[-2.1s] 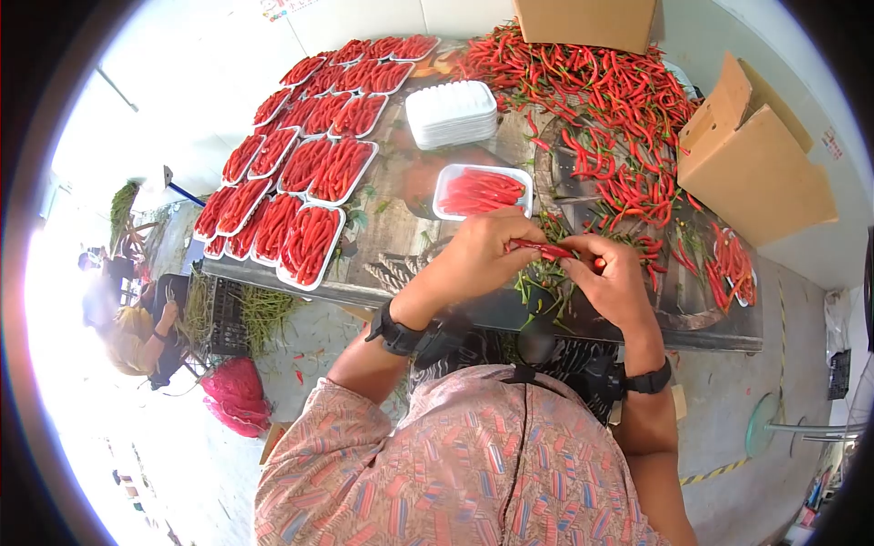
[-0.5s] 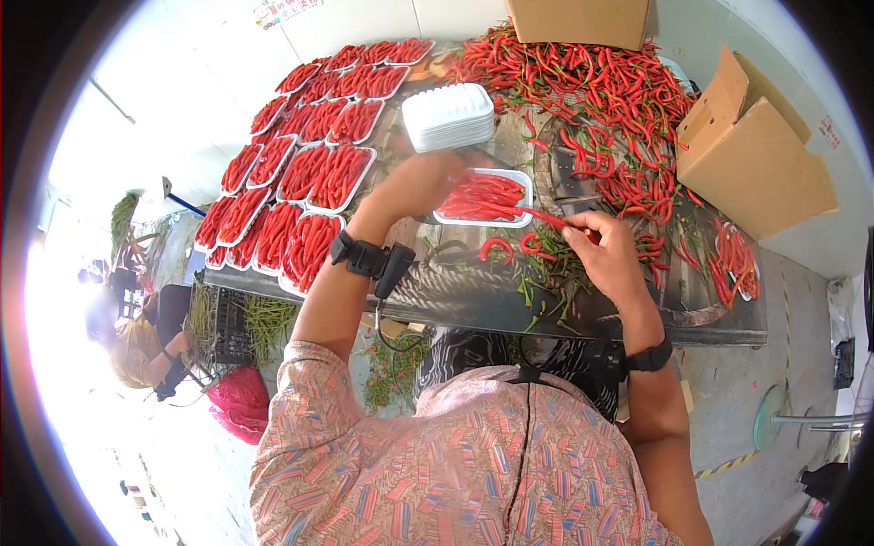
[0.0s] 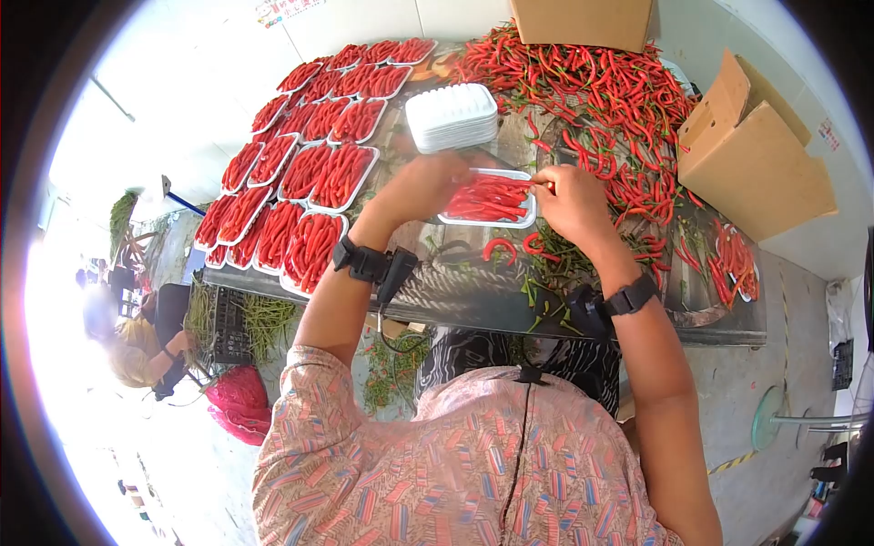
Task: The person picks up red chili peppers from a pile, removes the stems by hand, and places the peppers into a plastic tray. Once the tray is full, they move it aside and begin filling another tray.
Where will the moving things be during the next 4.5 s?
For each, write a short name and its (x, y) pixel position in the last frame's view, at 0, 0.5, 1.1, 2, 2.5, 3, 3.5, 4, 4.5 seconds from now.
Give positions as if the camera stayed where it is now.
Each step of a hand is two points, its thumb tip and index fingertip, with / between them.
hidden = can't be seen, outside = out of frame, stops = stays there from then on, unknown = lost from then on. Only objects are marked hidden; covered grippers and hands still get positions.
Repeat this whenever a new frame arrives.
slender red chili pepper: hidden hidden hidden hidden hidden (634, 210) (596, 215) (574, 206) (580, 225)
left hand: (456, 182)/(465, 177) (460, 184)/(471, 175) (470, 188)/(480, 176) (475, 187)/(484, 180) (477, 195)/(482, 183) (533, 230)/(543, 218) (575, 236)/(577, 225) (562, 236)/(563, 230) (566, 239)/(570, 245)
right hand: (538, 187)/(537, 185) (516, 187)/(520, 192) (521, 181)/(520, 182) (520, 189)/(523, 192) (632, 198)/(634, 190) (644, 216)/(646, 212) (580, 250)/(573, 242) (568, 254)/(569, 252) (581, 271)/(586, 267)

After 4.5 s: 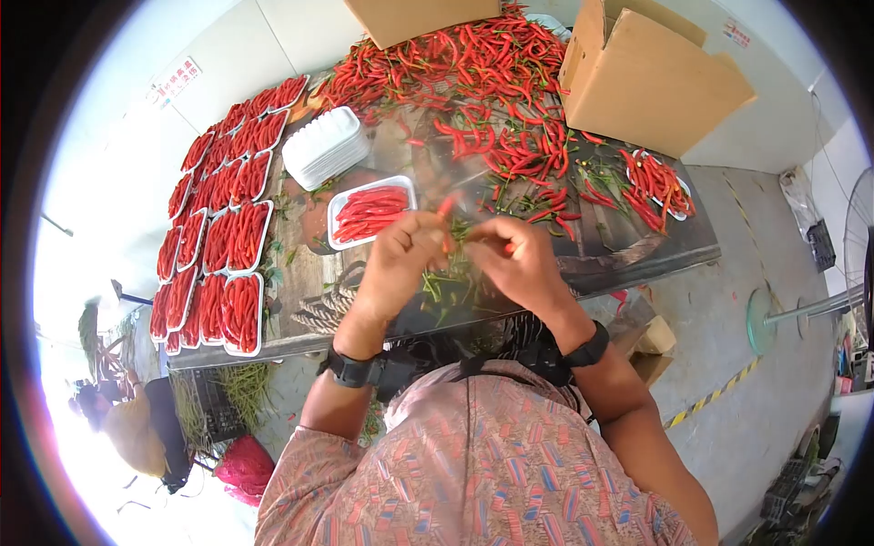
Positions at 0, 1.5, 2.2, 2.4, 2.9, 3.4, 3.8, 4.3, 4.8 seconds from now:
small red chili pepper: hidden hidden (548, 212) (546, 212) (499, 209) (470, 212) (467, 215) (467, 221) (448, 204)
left hand: (435, 228)/(444, 232) (441, 32)/(443, 23) (464, 271)/(465, 264) (465, 268)/(467, 258) (493, 224)/(488, 212) (462, 224)/(472, 211) (463, 229)/(469, 215) (463, 229)/(466, 209) (450, 216)/(449, 206)
right hand: (463, 253)/(469, 247) (529, 230)/(516, 239) (560, 223)/(567, 208) (561, 218)/(569, 209) (507, 194)/(503, 196) (483, 207)/(481, 208) (478, 216)/(478, 217) (489, 215)/(484, 219) (459, 236)/(461, 240)

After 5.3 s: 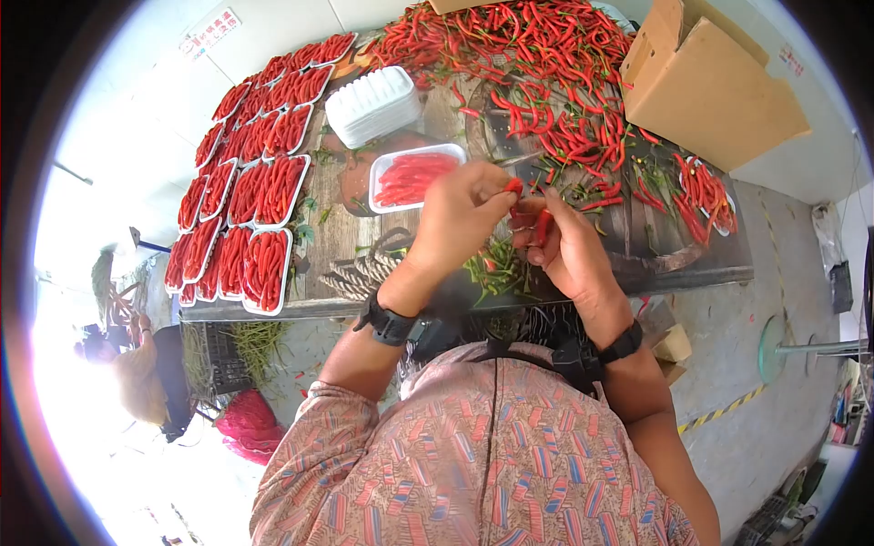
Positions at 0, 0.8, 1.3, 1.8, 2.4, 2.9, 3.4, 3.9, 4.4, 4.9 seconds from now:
curved red chili pepper: hidden hidden hidden hidden hidden (536, 255) (506, 251) (448, 212) (421, 195) hidden
left hand: (510, 197)/(505, 187) (496, 253)/(501, 239) (502, 272)/(508, 259) (540, 205)/(552, 195) (473, 273)/(477, 263) (533, 248)/(528, 243) (503, 259)/(498, 251) (432, 215)/(428, 206) (408, 204)/(416, 187) (391, 153)/(389, 146)
right hand: (555, 186)/(520, 202) (614, 206)/(610, 198) (605, 216)/(609, 206) (606, 210)/(610, 200) (544, 242)/(540, 233) (552, 242)/(547, 233) (518, 242)/(515, 247) (459, 214)/(460, 236) (435, 208)/(433, 207) (454, 180)/(457, 185)

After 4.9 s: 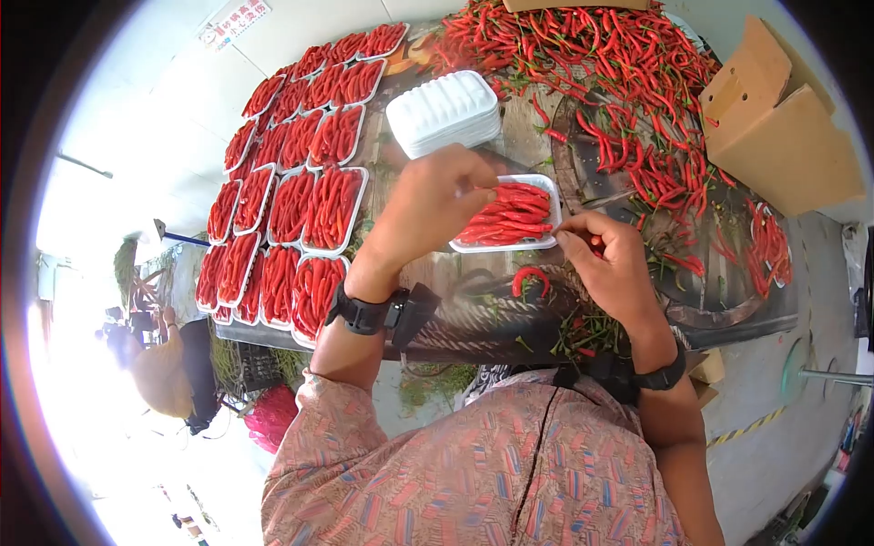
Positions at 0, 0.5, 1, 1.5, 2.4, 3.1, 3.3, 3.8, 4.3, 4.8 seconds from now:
curved red chili pepper: hidden hidden hidden hidden (643, 239) (587, 228) (589, 238) (561, 220) (511, 178) (532, 176)
left hand: (487, 192)/(483, 183) (498, 200)/(497, 194) (503, 200)/(504, 196) (497, 208)/(504, 202) (571, 224)/(578, 211) (575, 233)/(583, 219) (580, 236)/(591, 226) (544, 212)/(558, 203) (521, 186)/(533, 173) (521, 184)/(532, 169)
right hand: (561, 235)/(560, 237) (560, 242)/(560, 238) (574, 248)/(571, 243) (671, 246)/(671, 242) (656, 233)/(645, 230) (597, 228)/(595, 225) (607, 227)/(600, 235) (574, 232)/(567, 228) (530, 198)/(523, 197) (535, 193)/(526, 197)

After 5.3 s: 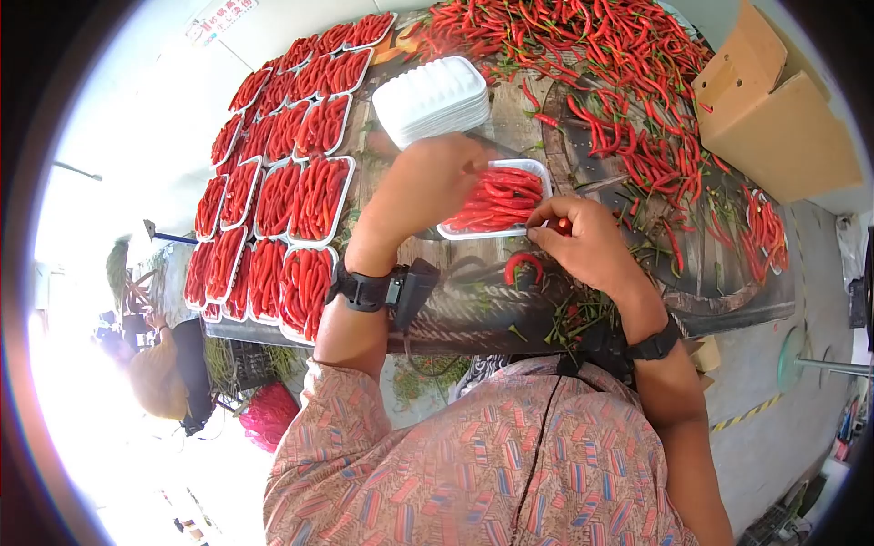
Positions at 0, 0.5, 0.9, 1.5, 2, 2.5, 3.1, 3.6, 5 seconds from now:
hook-shaped red chili pepper: (523, 257) (517, 258) (519, 258) (525, 219) (505, 163) (497, 152) (490, 154) (487, 154) (482, 145)
left hand: (471, 174)/(474, 166) (479, 181)/(478, 172) (481, 181)/(478, 170) (487, 178)/(485, 172) (486, 177)/(487, 164) (475, 162)/(472, 155) (465, 162)/(460, 157) (456, 164)/(466, 154) (457, 149)/(469, 143)
right hand: (532, 234)/(536, 227) (532, 253)/(536, 242) (529, 261)/(534, 251) (539, 226)/(544, 212) (527, 180)/(532, 173) (521, 174)/(524, 166) (509, 167)/(514, 160) (506, 164)/(507, 155) (500, 153)/(501, 145)

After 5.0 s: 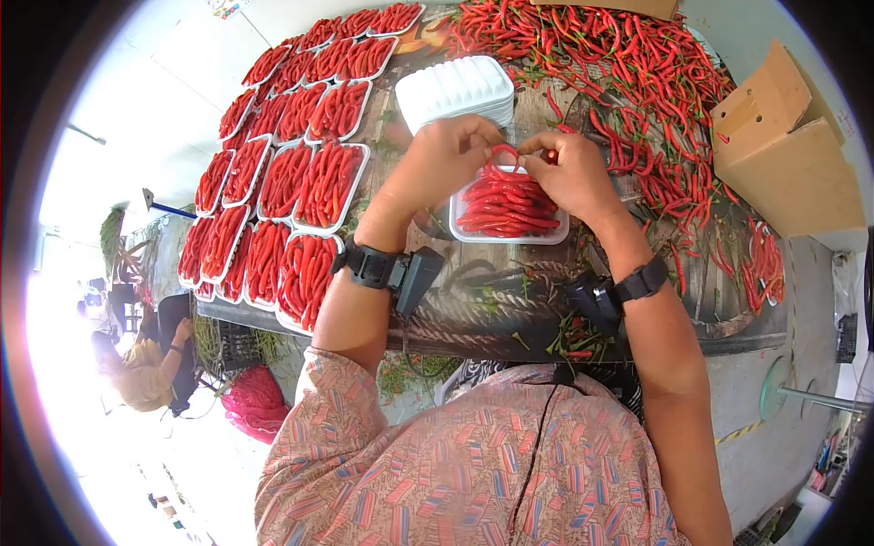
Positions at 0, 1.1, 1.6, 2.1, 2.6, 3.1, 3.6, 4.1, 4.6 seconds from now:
left hand: (480, 150)/(492, 146) (486, 173)/(481, 167) (489, 169)/(489, 163) (496, 178)/(505, 165) (493, 178)/(506, 162) (497, 185)/(514, 164) (498, 184)/(506, 172) (496, 170)/(496, 168) (502, 172)/(502, 169)
right hand: (523, 160)/(524, 152) (517, 175)/(518, 166) (548, 161)/(548, 158) (567, 183)/(566, 175) (530, 185)/(531, 169) (524, 193)/(525, 175) (550, 183)/(550, 169) (704, 232)/(704, 223) (674, 232)/(678, 227)

